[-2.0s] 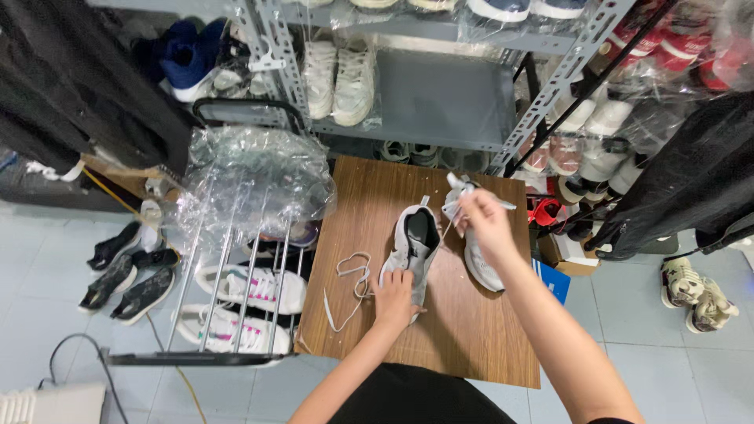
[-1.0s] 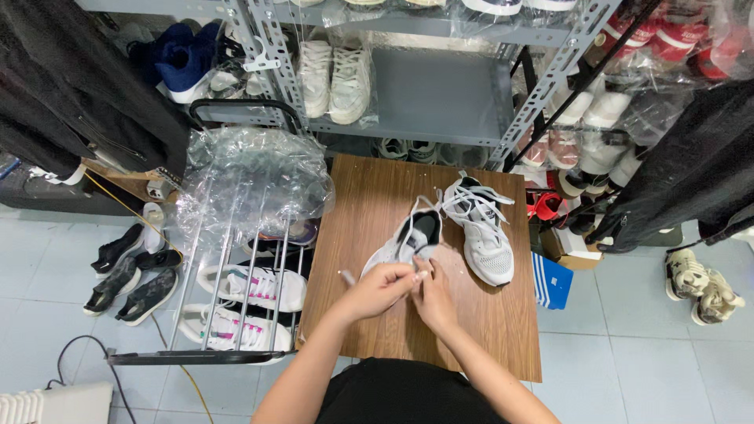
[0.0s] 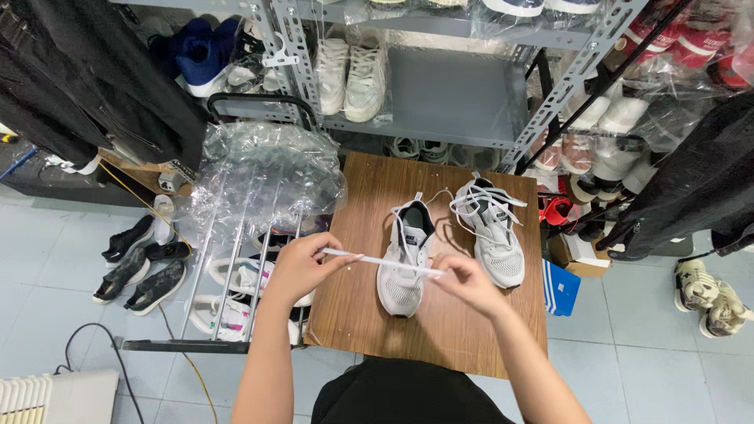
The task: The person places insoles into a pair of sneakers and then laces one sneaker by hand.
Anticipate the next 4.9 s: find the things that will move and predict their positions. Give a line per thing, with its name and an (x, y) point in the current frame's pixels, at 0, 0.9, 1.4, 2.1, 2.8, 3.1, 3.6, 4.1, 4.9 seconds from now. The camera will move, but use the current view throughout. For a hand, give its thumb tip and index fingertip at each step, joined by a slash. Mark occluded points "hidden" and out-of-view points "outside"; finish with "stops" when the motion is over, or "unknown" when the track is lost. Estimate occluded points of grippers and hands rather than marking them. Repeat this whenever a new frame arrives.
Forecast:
light gray flat shoelace: (386, 263) (366, 316) (392, 297) (396, 301) (398, 296) (407, 295) (450, 216) (478, 197) (405, 272)
left hand: (355, 260)/(339, 258) (395, 268)/(389, 249) (394, 271)/(392, 269) (398, 276)/(394, 275) (397, 271)/(392, 270) (402, 272)/(391, 260) (402, 270)/(398, 256) (400, 273)/(401, 260) (383, 277)/(386, 270)
right hand: (432, 279)/(433, 282) (391, 321)/(381, 308) (416, 280)/(415, 271) (416, 276)/(411, 268) (409, 275)/(405, 269) (410, 274)/(409, 270) (520, 171)/(518, 170) (649, 71)/(661, 64) (423, 275)/(425, 271)

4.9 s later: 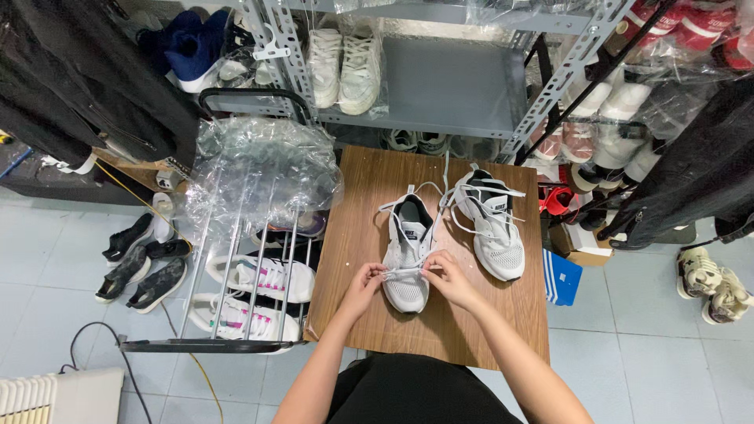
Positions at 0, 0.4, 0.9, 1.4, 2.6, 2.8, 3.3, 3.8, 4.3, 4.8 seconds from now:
light gray flat shoelace: (405, 271) (410, 271) (410, 267) (409, 266) (415, 245) (422, 256) (437, 238) (449, 217) (425, 224) (395, 230)
left hand: (383, 276)/(386, 269) (394, 276)/(397, 269) (397, 272)/(395, 266) (394, 266)/(391, 260) (402, 280)/(399, 251) (408, 284)/(405, 256) (419, 290)/(414, 260) (418, 291)/(412, 260) (402, 204)/(402, 218) (349, 161)/(365, 169)
right hand: (423, 274)/(426, 269) (423, 280)/(431, 275) (427, 273)/(430, 273) (423, 272)/(428, 272) (422, 248)/(427, 244) (428, 262)/(435, 254) (439, 255)/(441, 250) (473, 204)/(476, 201) (455, 191)/(460, 190) (440, 217)/(436, 226)

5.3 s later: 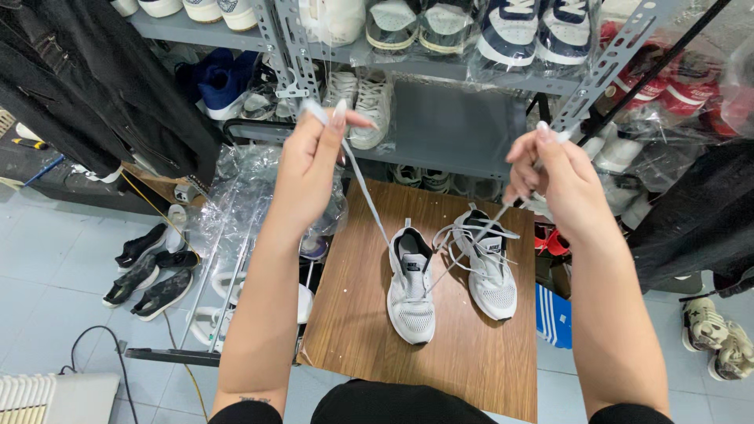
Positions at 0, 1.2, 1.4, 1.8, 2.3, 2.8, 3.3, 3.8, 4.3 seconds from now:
light gray flat shoelace: (398, 265) (405, 269) (405, 272) (412, 290) (408, 276) (405, 251) (416, 259) (405, 261) (393, 264)
left hand: (338, 115)/(366, 127) (410, 317)/(402, 286) (407, 321)/(402, 294) (404, 324)/(402, 297) (413, 280)/(409, 284) (406, 233)/(404, 232) (420, 244)/(426, 248) (397, 237)/(407, 238) (371, 237)/(382, 235)
right hand: (543, 130)/(513, 160) (410, 310)/(413, 301) (413, 306)/(413, 296) (436, 295)/(435, 302) (403, 331)/(431, 291) (397, 331)/(428, 297) (397, 301)/(407, 278) (394, 303)/(400, 293) (408, 296)/(404, 296)

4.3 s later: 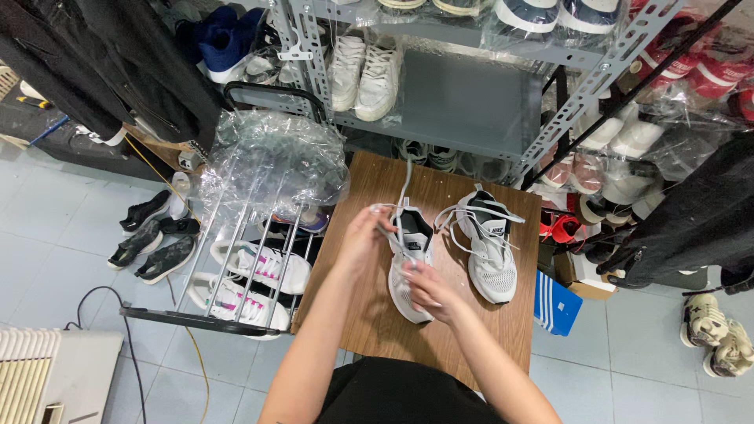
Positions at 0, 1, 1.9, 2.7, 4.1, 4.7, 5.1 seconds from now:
light gray flat shoelace: (398, 241) (417, 269) (410, 276) (444, 282) (404, 296) (390, 283) (398, 285)
left hand: (377, 212)/(388, 210) (399, 283)/(392, 260) (387, 270)/(382, 269) (417, 263)/(422, 277) (364, 299)/(367, 304) (340, 280)/(338, 295) (362, 274)/(363, 265)
right hand: (412, 274)/(407, 273) (446, 274)/(445, 255) (433, 276)/(434, 271) (476, 299)/(479, 287) (440, 290)/(442, 288) (439, 288)/(441, 289) (434, 283)/(439, 287)

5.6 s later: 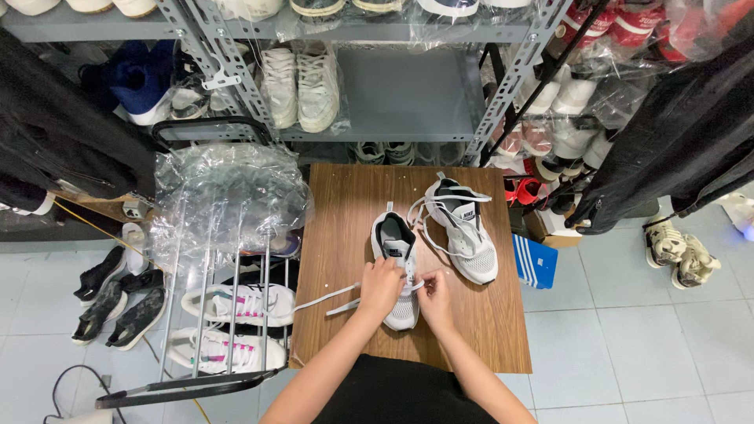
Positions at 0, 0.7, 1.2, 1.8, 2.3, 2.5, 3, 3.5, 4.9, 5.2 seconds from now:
light gray flat shoelace: (408, 287) (411, 288) (412, 287) (383, 269) (352, 264) (347, 258) (415, 269) (385, 278) (368, 293) (340, 313)
left hand: (404, 285)/(403, 277) (406, 283)/(406, 276) (410, 283)/(412, 276) (340, 240)/(340, 244) (154, 235)/(152, 235) (186, 226)/(185, 223) (370, 288)/(359, 265) (328, 280)/(327, 271) (365, 280)/(364, 271) (362, 276)/(363, 271)
right hand: (416, 279)/(422, 280) (419, 278)/(425, 280) (417, 273)/(423, 267) (422, 279)/(419, 267) (415, 281)/(416, 269) (394, 276)/(408, 270) (501, 233)/(497, 241) (409, 323)/(422, 302) (371, 304)/(363, 316) (360, 280)/(360, 273)

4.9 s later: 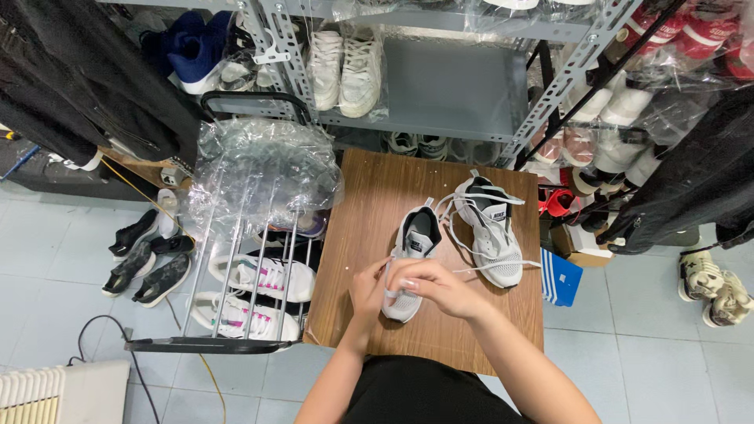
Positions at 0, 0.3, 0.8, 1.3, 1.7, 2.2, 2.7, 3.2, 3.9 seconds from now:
light gray flat shoelace: (395, 278) (361, 296) (372, 288) (380, 269) (389, 263) (481, 258) (476, 270) (431, 270) (438, 269)
left hand: (389, 267)/(390, 258) (386, 263)/(387, 259) (387, 266)/(388, 260) (397, 265)/(390, 263) (400, 272)/(386, 262) (398, 273)/(384, 260) (414, 292)/(410, 259) (421, 246)/(414, 236) (428, 237)/(415, 233)
right hand: (402, 285)/(392, 297) (387, 265)/(387, 259) (404, 271)/(400, 262) (404, 271)/(403, 266) (435, 270)/(436, 269) (701, 253)/(693, 251) (542, 248)/(549, 241) (431, 270)/(438, 266) (445, 269)/(454, 272)

